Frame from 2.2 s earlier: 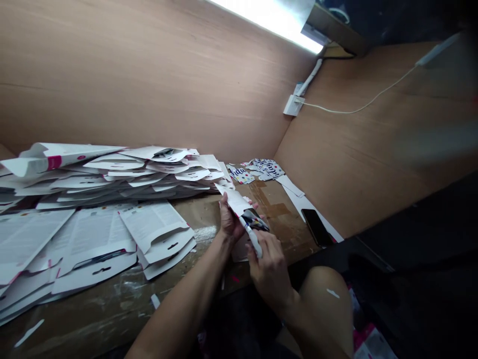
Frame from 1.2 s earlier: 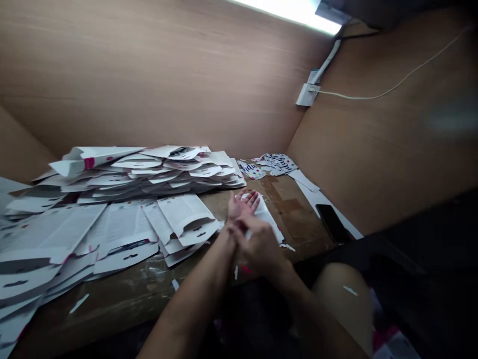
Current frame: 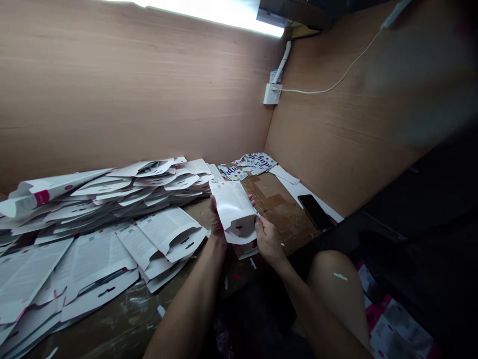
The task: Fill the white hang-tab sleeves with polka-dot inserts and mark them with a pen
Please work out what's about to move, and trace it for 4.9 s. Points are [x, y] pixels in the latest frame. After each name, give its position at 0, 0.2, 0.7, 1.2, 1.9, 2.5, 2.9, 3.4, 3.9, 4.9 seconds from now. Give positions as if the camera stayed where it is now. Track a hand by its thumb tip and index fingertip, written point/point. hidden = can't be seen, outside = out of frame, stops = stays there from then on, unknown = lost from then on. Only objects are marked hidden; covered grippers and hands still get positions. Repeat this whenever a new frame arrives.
white hang-tab sleeve: [234, 210] [232, 210] [232, 207] [232, 204] [221, 206] [183, 226] stops
white hang-tab sleeve: hidden [255, 242] [255, 242] hidden hidden [248, 219] [246, 213] [238, 210] [237, 210] [235, 204]
polka-dot insert: [232, 173] [232, 173] [230, 170] [251, 236] hidden hidden hidden hidden hidden hidden
left hand: [213, 195]/[240, 192] [212, 194]/[238, 192] [212, 193]/[239, 192] [215, 195]/[239, 193] [227, 202]/[240, 200] [217, 194]/[225, 195] [233, 198]/[251, 199] [217, 197]/[247, 196] [220, 195]/[242, 194] [221, 195]/[247, 197]
right hand: [254, 219]/[249, 225] [248, 207]/[251, 221] [237, 163]/[238, 168] [261, 248]/[246, 234] [228, 229]/[226, 233] [261, 225]/[266, 221] [267, 215]/[267, 217] [260, 218]/[252, 219] [260, 200]/[260, 214] [258, 177]/[253, 174]

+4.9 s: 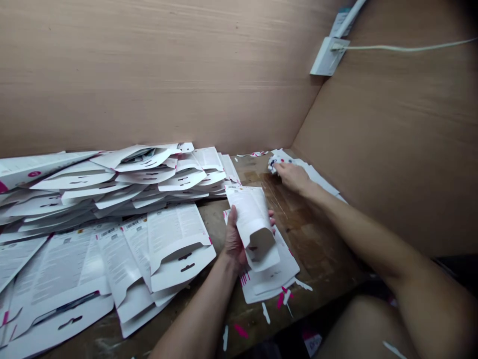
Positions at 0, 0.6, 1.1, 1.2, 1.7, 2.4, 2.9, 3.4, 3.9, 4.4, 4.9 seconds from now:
white hang-tab sleeve: [252, 225] [247, 220] [251, 221] [252, 223] [246, 217] [251, 213] [243, 212] [256, 154] [278, 175] stops
white hang-tab sleeve: [273, 274] [273, 274] [273, 274] [273, 274] [273, 274] [273, 274] [273, 274] [273, 274] [265, 316] outside outside
polka-dot insert: hidden [313, 279] [338, 252] [341, 258] [261, 259] [265, 250] [255, 250] hidden hidden hidden hidden
polka-dot insert: [279, 162] [293, 211] stops
left hand: [233, 204]/[268, 210] [229, 204]/[265, 206] [231, 206]/[264, 206] [229, 207]/[262, 205] [225, 207]/[256, 201] [238, 211]/[270, 209] [217, 211]/[248, 199] [246, 212]/[243, 208] [239, 288]/[228, 272] [239, 326]/[244, 294] [203, 348]/[266, 301]
right hand: [284, 180]/[276, 174] [320, 295]/[309, 267] [358, 266]/[349, 258] [352, 279]/[347, 265] [285, 282]/[261, 263] [238, 261]/[245, 249] [225, 303]/[239, 260] [254, 208]/[258, 204] outside outside outside

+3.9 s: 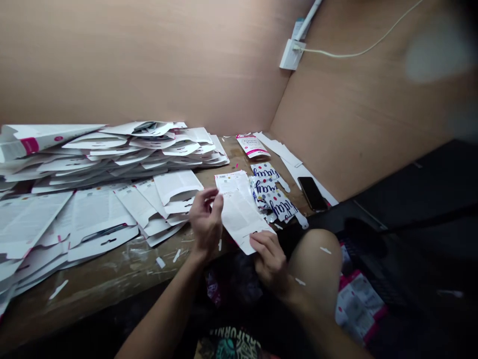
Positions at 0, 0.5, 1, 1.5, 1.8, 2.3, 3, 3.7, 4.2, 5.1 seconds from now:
white hang-tab sleeve: [241, 216] [239, 222] [230, 234] [222, 222] [212, 218] [226, 208] [231, 210] [231, 141] [234, 151] [234, 151]
white hang-tab sleeve: [233, 182] [233, 182] [233, 182] [233, 182] [233, 182] [233, 182] [233, 182] [233, 182] [232, 228] [221, 219]
polka-dot insert: [285, 210] [285, 210] [285, 210] [281, 208] [286, 221] [257, 256] [248, 248] hidden hidden hidden
left hand: [225, 197]/[218, 191] [226, 218]/[230, 215] [206, 218]/[242, 211] [202, 211]/[236, 207] [189, 206]/[223, 199] [207, 200]/[238, 199] [222, 202]/[248, 205] [219, 212]/[223, 208] [208, 238]/[214, 232] [208, 212]/[237, 213]
right hand: [258, 249]/[246, 242] [251, 262]/[242, 257] [254, 254]/[244, 245] [264, 228]/[278, 199] [300, 235]/[289, 225] [276, 261]/[263, 254] [261, 243]/[248, 234] [230, 175]/[237, 168] [252, 261]/[241, 249] [237, 253]/[245, 259]

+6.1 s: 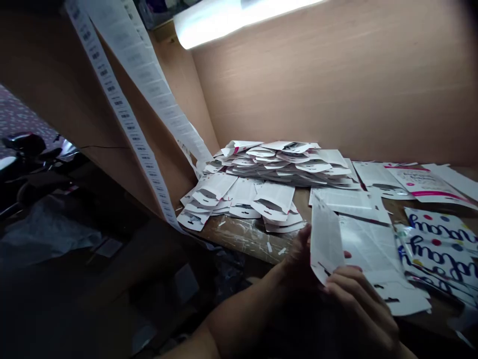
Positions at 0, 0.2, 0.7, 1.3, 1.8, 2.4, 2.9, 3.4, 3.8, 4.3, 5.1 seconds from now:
white hang-tab sleeve: [327, 242] [324, 244] [354, 248] [367, 250] [358, 237] [338, 226] [345, 218] [337, 220] [342, 222] [384, 163] [414, 174]
white hang-tab sleeve: [377, 261] [377, 261] [377, 261] [377, 261] [377, 261] [377, 261] [377, 261] [377, 261] [377, 261] [377, 261] [336, 248]
polka-dot insert: [441, 259] [441, 259] [441, 259] [441, 259] [411, 243] outside [364, 262] [347, 257] [351, 254] hidden hidden
right hand: [331, 294]/[324, 297] [332, 300]/[326, 295] [356, 284]/[363, 263] [404, 278]/[373, 270] [407, 253]/[416, 237] outside [380, 284]/[364, 264] [342, 276]/[331, 246] [319, 278]/[334, 252] [375, 203]/[380, 197] [344, 309]/[356, 287]

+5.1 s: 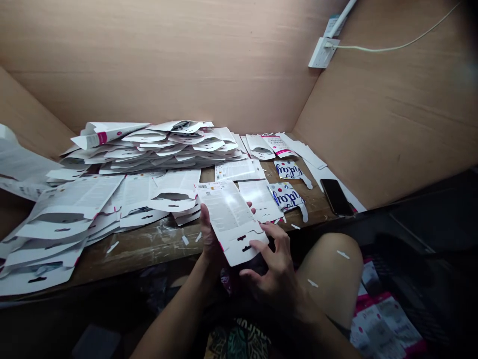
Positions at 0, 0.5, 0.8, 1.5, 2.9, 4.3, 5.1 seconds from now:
white hang-tab sleeve: [232, 220] [235, 224] [232, 220] [227, 208] [257, 137] stops
white hang-tab sleeve: [260, 200] [260, 200] [260, 200] [260, 200] [260, 200] [232, 210] [232, 204]
polka-dot insert: [287, 196] [287, 196] [287, 196] [307, 229] hidden hidden hidden
polka-dot insert: [289, 170] [289, 170] [289, 170] [289, 170] [289, 170] [293, 168] [298, 214]
left hand: [205, 205]/[243, 202] [209, 206]/[242, 199] [213, 209]/[243, 204] [201, 194]/[232, 191] [228, 204]/[233, 203] [214, 201]/[238, 196] [209, 196]/[235, 190]
right hand: [242, 269]/[248, 244] [257, 238]/[255, 231] [260, 231]/[253, 246] [311, 242]/[296, 224] [245, 191]/[251, 176] [274, 179]/[280, 178] [304, 229]/[295, 213]

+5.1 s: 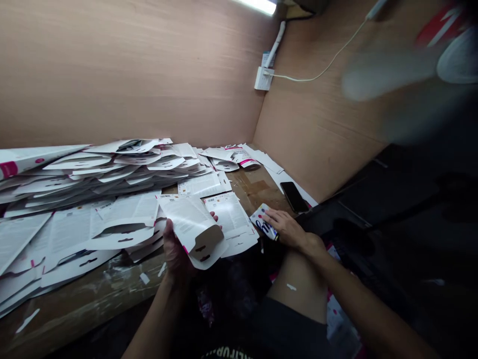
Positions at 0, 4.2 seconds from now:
right hand: [274, 236]/[264, 221] [272, 238]/[271, 236]

